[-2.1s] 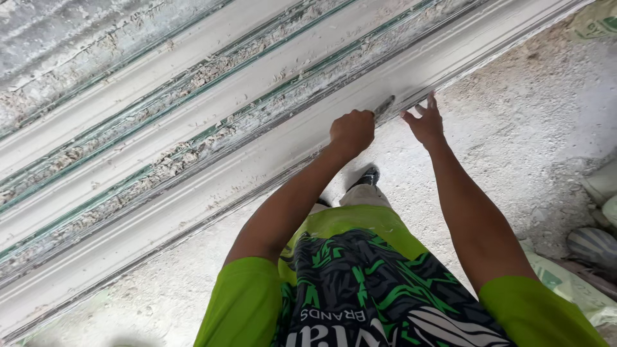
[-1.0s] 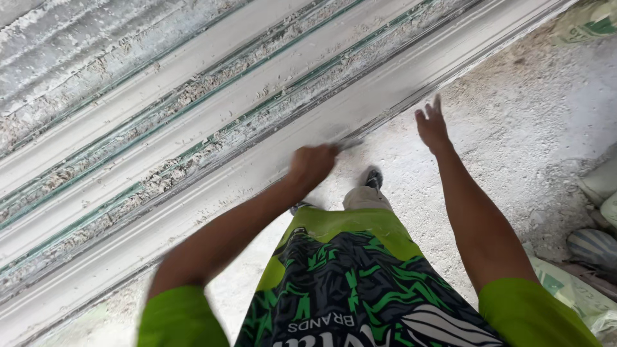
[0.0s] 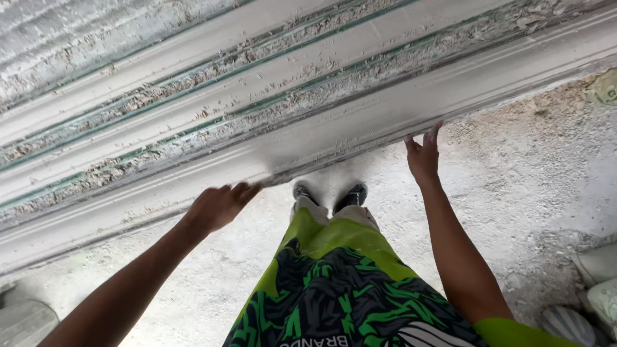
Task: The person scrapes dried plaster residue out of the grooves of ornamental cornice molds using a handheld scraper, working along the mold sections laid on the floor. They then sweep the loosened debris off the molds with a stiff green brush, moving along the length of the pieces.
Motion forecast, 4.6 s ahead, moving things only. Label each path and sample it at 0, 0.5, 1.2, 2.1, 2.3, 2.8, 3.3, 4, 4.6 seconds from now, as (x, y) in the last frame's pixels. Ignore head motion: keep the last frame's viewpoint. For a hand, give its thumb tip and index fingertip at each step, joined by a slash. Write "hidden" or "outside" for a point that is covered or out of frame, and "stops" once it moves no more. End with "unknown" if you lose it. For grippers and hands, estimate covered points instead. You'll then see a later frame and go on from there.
purple-handled metal scraper: (267, 182) (357, 149) (352, 154) (366, 145) (305, 170) (406, 130) (477, 109) (388, 146) (427, 129)
left hand: (236, 198)/(259, 180) (340, 160)/(354, 150) (334, 160)/(350, 149) (337, 153)/(362, 143) (281, 182)/(305, 171) (380, 141)/(406, 130) (452, 120)/(472, 105) (364, 157)/(393, 145) (410, 139)/(428, 123)
right hand: (405, 132)/(444, 115) (405, 131)/(453, 111) (421, 134)/(448, 110) (491, 109)/(518, 95) (493, 88)/(545, 73) (498, 96)/(555, 77) (499, 97)/(554, 75) (509, 89)/(555, 78) (524, 84)/(509, 91)

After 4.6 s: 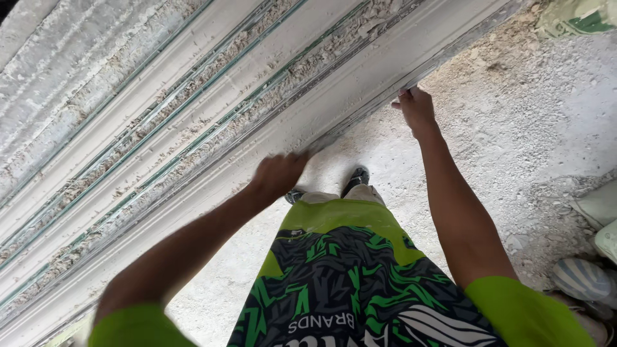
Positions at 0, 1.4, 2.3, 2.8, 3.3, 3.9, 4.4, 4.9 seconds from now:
purple-handled metal scraper: (314, 149) (384, 112) (387, 102) (420, 74) (410, 74) (392, 112) (326, 133) (455, 52)
left hand: (301, 164)/(314, 143) (365, 134)/(373, 115) (372, 118)/(380, 99) (395, 102)/(406, 75) (399, 101)/(397, 80) (388, 134)/(385, 108) (316, 150)/(317, 134) (442, 80)/(445, 53)
right hand: (395, 79)/(390, 86) (426, 72)/(432, 64) (469, 23)/outside (472, 19)/outside (492, 19)/outside (475, 72)/(475, 88) (429, 89)/(426, 94) (504, 37)/(474, 48)

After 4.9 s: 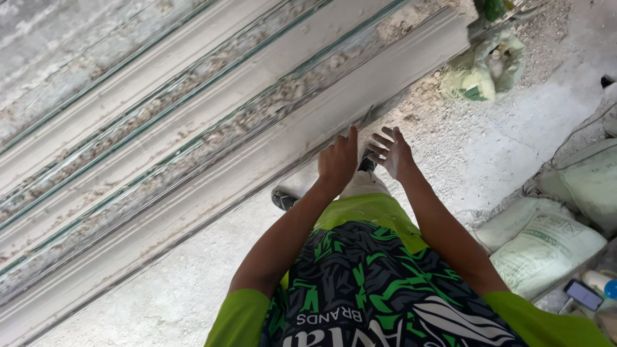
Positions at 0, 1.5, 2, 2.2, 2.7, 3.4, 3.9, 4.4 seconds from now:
purple-handled metal scraper: (360, 125) (316, 159) (249, 224) (184, 287) outside outside outside outside
left hand: (350, 147)/(352, 125) (316, 151)/(326, 153) (261, 230)/(269, 225) (199, 291)/(209, 279) (150, 340)/(149, 336) outside outside outside
right hand: (395, 119)/(377, 120) (379, 138)/(373, 140) (296, 200)/(296, 197) (238, 235)/(240, 231) (145, 276)/(153, 273) outside outside outside

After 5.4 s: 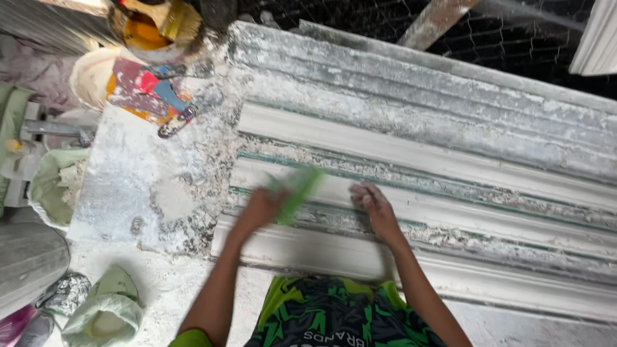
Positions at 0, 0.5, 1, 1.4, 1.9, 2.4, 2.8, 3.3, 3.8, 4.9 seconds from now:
green hand brush: (294, 193) (256, 139) (313, 147) (348, 154) (254, 88) (246, 72) (410, 133) (335, 111) (361, 99) (447, 155)
left hand: (289, 190)/(285, 211) (244, 148)/(234, 158) (316, 152)/(310, 150) (365, 174)/(361, 145) (269, 87)/(259, 64) (227, 74)/(226, 80) (410, 129)/(399, 104) (318, 99)/(307, 104) (334, 85)/(306, 69) (444, 151)/(429, 124)
right hand: (365, 197)/(362, 185) (378, 194)/(374, 185) (378, 175)/(375, 169) (393, 173)/(389, 165) (412, 178)/(418, 164) (445, 195)/(457, 181) (450, 193)/(459, 179) (442, 190)/(452, 179) (490, 194)/(506, 182) (489, 191)/(499, 179)

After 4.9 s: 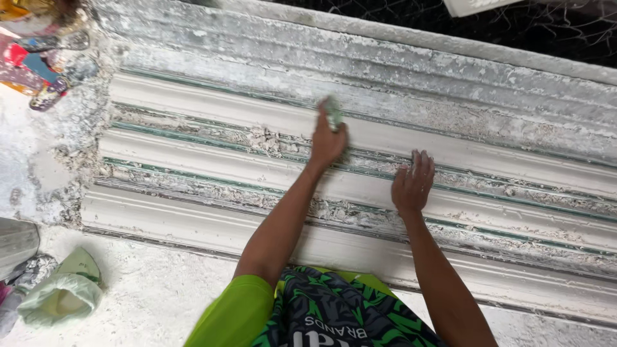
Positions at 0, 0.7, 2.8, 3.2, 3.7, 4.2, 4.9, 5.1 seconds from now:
green hand brush: (334, 120) (324, 161) (205, 175) (256, 199) (192, 173) (224, 146) (230, 134) (204, 139)
left hand: (339, 118)/(323, 89) (318, 148)/(307, 120) (189, 167)/(196, 159) (256, 198)/(241, 171) (203, 174)/(177, 150) (222, 142)/(204, 112) (217, 136)/(208, 122) (202, 132)/(206, 131)
right hand: (404, 163)/(414, 149) (361, 157)/(368, 139) (306, 205)/(312, 190) (304, 199)/(309, 185) (377, 221)/(390, 205) (376, 221)/(388, 207) (390, 222)/(401, 204) (387, 222)/(400, 207)

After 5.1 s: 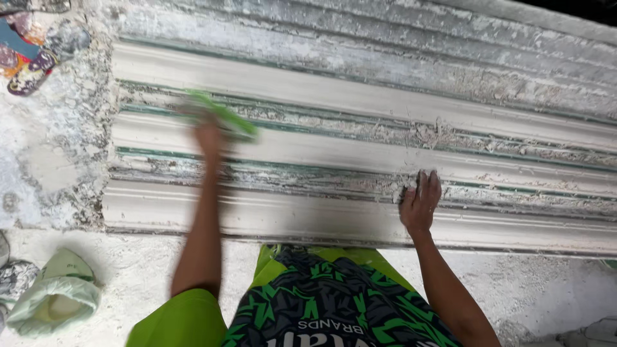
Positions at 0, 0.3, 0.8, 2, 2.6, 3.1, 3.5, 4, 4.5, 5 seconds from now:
green hand brush: (220, 116) (403, 160) (327, 136) (301, 127) (332, 134) (325, 110) (444, 128) (485, 129) (403, 100) (288, 53)
left hand: (220, 108)/(219, 107) (386, 148)/(382, 119) (317, 137)/(305, 119) (304, 127)/(283, 116) (334, 132)/(303, 128) (333, 114)/(308, 102) (435, 125)/(425, 102) (482, 117)/(473, 95) (409, 94)/(399, 88) (296, 46)/(284, 35)
right hand: (411, 187)/(422, 172) (415, 189)/(426, 173) (413, 189)/(423, 175) (480, 163)/(473, 156) (481, 151)/(485, 133) (490, 150)/(490, 136) (501, 149)/(508, 134) (499, 150)/(504, 134) (481, 150)/(489, 137) (478, 152)/(489, 137)

